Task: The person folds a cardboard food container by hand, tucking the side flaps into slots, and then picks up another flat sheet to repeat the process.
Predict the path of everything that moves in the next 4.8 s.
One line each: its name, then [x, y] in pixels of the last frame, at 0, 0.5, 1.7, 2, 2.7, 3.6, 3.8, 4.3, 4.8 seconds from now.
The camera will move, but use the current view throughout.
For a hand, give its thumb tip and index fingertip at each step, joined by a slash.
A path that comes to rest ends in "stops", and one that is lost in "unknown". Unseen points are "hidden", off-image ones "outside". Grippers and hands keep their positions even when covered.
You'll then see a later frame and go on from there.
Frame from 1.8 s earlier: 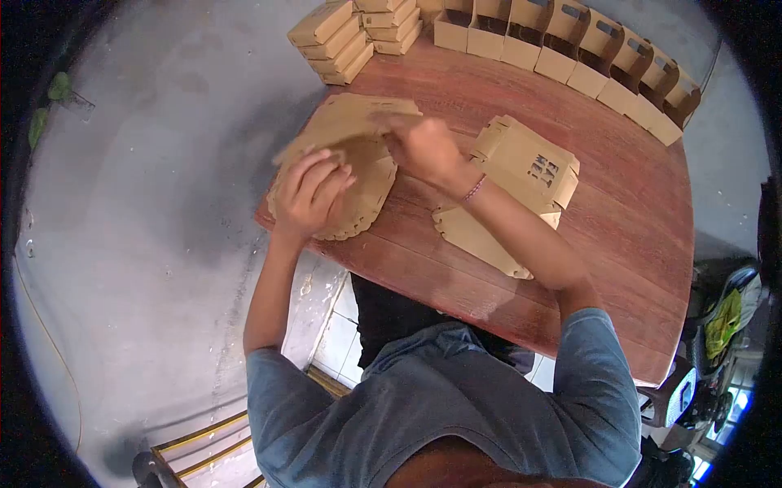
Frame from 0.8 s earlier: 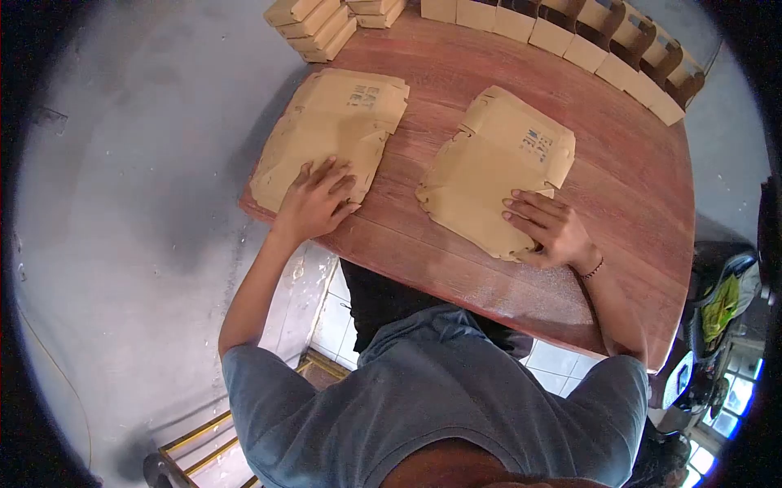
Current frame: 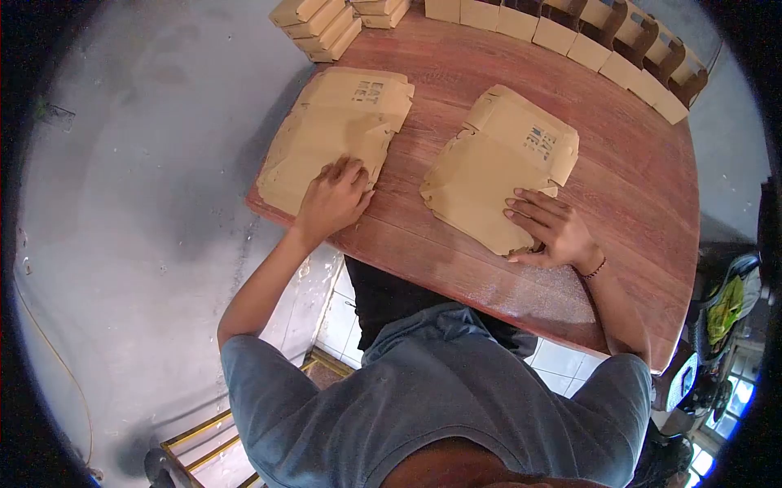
brown cardboard EAT ME food box: [337, 139] [330, 128] [334, 136] [334, 131] [464, 116] [496, 47] [529, 39] [576, 88] [560, 129]
left hand: [369, 195]/[362, 174] [333, 169]/[334, 163] [334, 201]/[323, 192] [324, 167]/[314, 169] [495, 188]/[511, 179] outside outside [606, 94]/[588, 13] [572, 54]/[568, 34]
right hand: [514, 257]/[515, 213] [513, 256]/[515, 213] [515, 255]/[515, 212] [515, 252]/[516, 212] [591, 165]/[581, 136] [577, 127]/[597, 59] [540, 162]/[522, 110] [588, 98]/[591, 82] [578, 87]/[580, 88]

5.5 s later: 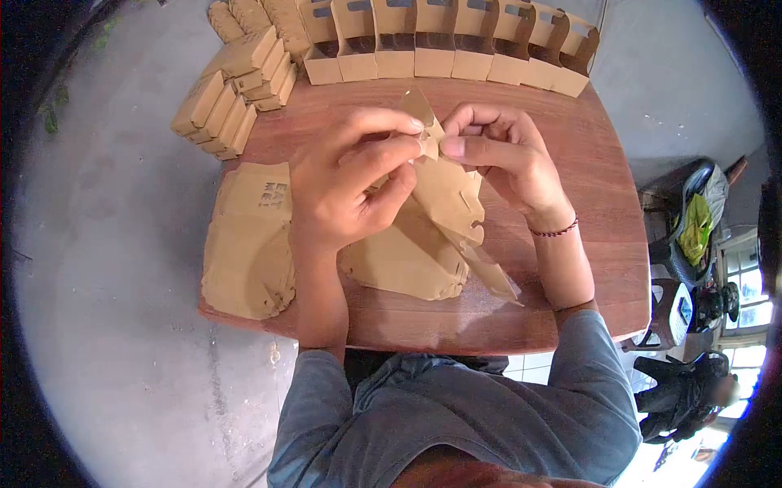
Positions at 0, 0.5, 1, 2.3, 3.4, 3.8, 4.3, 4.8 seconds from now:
brown cardboard EAT ME food box: [446, 193] [442, 198] [450, 194] [431, 143] [415, 188] [413, 118] [382, 116] [410, 155]
left hand: [404, 154]/[418, 144] [396, 170]/[417, 162] [398, 163]/[432, 146] [425, 128]/[423, 105] [407, 175]/[414, 161] [374, 119]/[372, 129] [407, 128]/[401, 120] [407, 138]/[410, 142]
right hand: [450, 148]/[444, 144] [445, 154]/[439, 155] [448, 135]/[444, 135] [441, 144]/[435, 126] [475, 177]/[465, 159] [451, 143]/[474, 108] [428, 143]/[426, 125] [444, 157]/[436, 143]

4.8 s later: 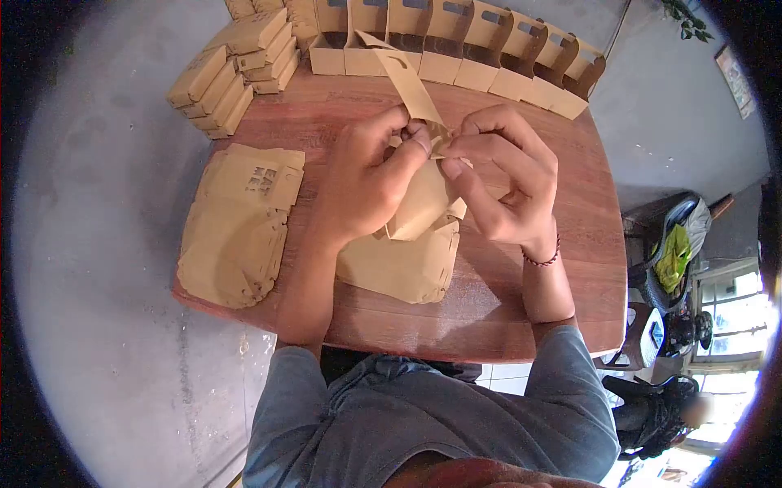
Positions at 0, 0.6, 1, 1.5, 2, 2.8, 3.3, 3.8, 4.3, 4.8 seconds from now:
brown cardboard EAT ME food box: [423, 156] [437, 153] [424, 126] [435, 133] [456, 129] [454, 65] [458, 94] [476, 98] [489, 113] [495, 125]
left hand: [421, 138]/[422, 143] [443, 156]/[437, 159] [454, 160]/[446, 150] [453, 161]/[441, 119] [416, 134]/[393, 92] [289, 79]/[289, 61] [441, 154]/[456, 149] [461, 151]/[463, 144] [457, 156]/[451, 148] [463, 176]/[460, 159]
right hand: [456, 163]/[453, 148] [471, 181]/[469, 171] [451, 173]/[475, 161] [445, 189]/[480, 187] [467, 168]/[464, 169] [503, 132]/[494, 124] [508, 127]/[494, 125] [488, 140]/[485, 131] [486, 157]/[489, 152] [487, 166]/[489, 163]

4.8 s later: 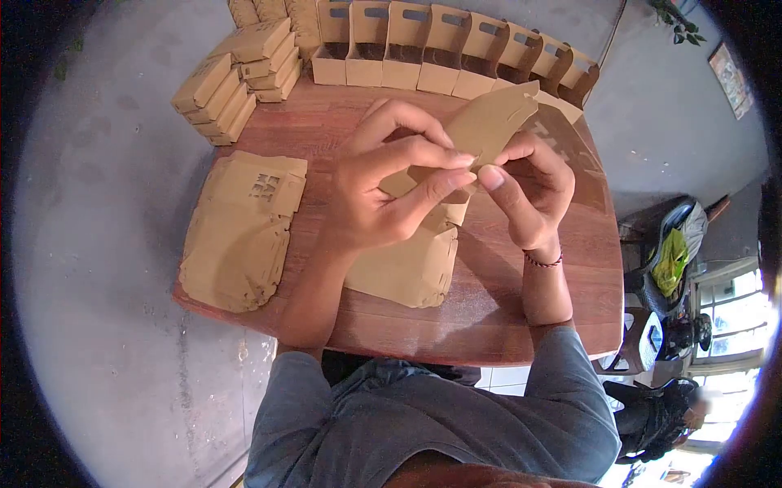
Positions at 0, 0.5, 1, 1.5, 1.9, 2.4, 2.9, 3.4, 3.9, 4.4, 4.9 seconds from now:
brown cardboard EAT ME food box: [491, 132] [463, 127] [463, 134] [462, 149] [461, 171] [464, 178] [473, 155] [476, 138] [488, 135] [507, 157] [435, 109]
left hand: [462, 179]/[459, 163] [471, 190]/[445, 80] [467, 177]/[450, 90] [462, 169]/[465, 120] [415, 153]/[446, 146] [411, 167]/[444, 160] [419, 170]/[457, 152] [430, 138]/[417, 111] [414, 145]/[395, 137] [422, 146]/[396, 148] [331, 104]/[297, 130]
right hand: [484, 170]/[486, 167] [473, 158]/[486, 160] [477, 137]/[476, 106] [477, 135]/[471, 125] [467, 148]/[456, 144] [468, 151]/[451, 153] [465, 136]/[457, 128] [458, 158]/[473, 126] [460, 169]/[445, 149] [479, 184]/[473, 161] [583, 163]/[523, 147]

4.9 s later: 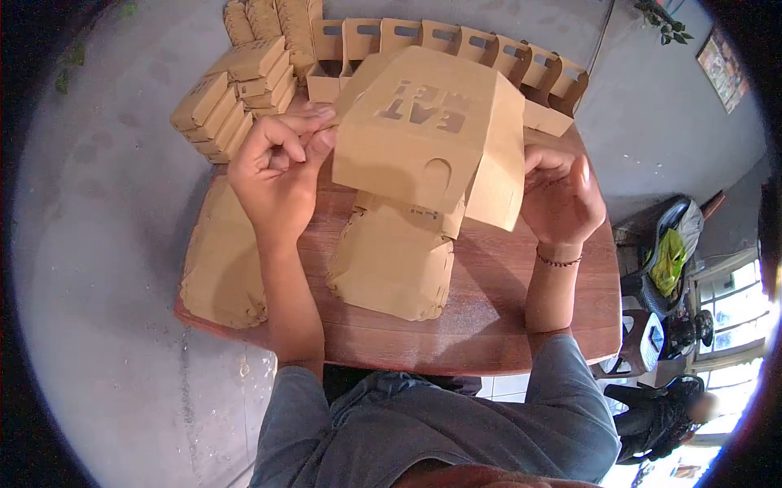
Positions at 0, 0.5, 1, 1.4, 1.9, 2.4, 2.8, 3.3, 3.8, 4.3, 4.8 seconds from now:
brown cardboard EAT ME food box: [425, 132] [492, 169] [483, 148] [454, 195] [465, 197] [454, 200] [457, 201] [456, 200] [469, 206] [455, 176] [452, 194]
left hand: [326, 129]/[296, 155] [421, 192]/[416, 128] [426, 161]/[425, 146] [429, 165]/[420, 155] [433, 164]/[423, 158] [434, 170]/[423, 165] [436, 165]/[424, 160] [435, 171]/[423, 164] [432, 181]/[424, 173] [435, 180]/[417, 183] [447, 182]/[423, 128]
right hand: [568, 176]/[510, 164] [498, 155]/[485, 140] [487, 158]/[479, 149] [467, 166]/[469, 167] [468, 169]/[472, 163] [461, 177]/[467, 170] [462, 178]/[469, 174] [464, 177]/[469, 172] [471, 187]/[473, 182] [457, 178]/[459, 174] [442, 190]/[443, 180]

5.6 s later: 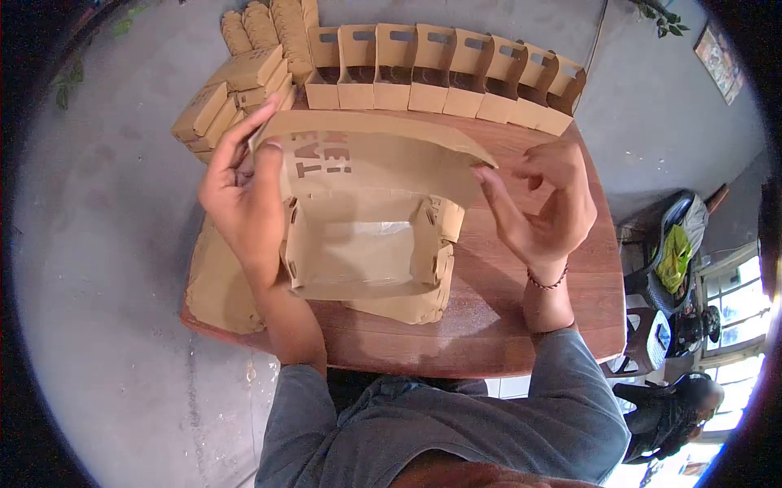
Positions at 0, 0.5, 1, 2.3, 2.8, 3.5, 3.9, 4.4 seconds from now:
brown cardboard EAT ME food box: [367, 199] [403, 205] [422, 206] [417, 215] [416, 218] [418, 216] [400, 206] [400, 211]
left hand: [271, 141]/[269, 106] [305, 142]/[290, 102] [402, 151]/[401, 125] [429, 181]/[406, 174] [426, 187]/[401, 186] [425, 185]/[418, 155] [428, 190]/[419, 170] [426, 187]/[408, 165]
right hand: [492, 168]/[515, 165] [497, 154]/[496, 143] [473, 185]/[477, 174] [453, 187]/[463, 187] [448, 194]/[457, 193] [446, 194]/[460, 194] [426, 189]/[430, 152] [436, 186]/[431, 154]

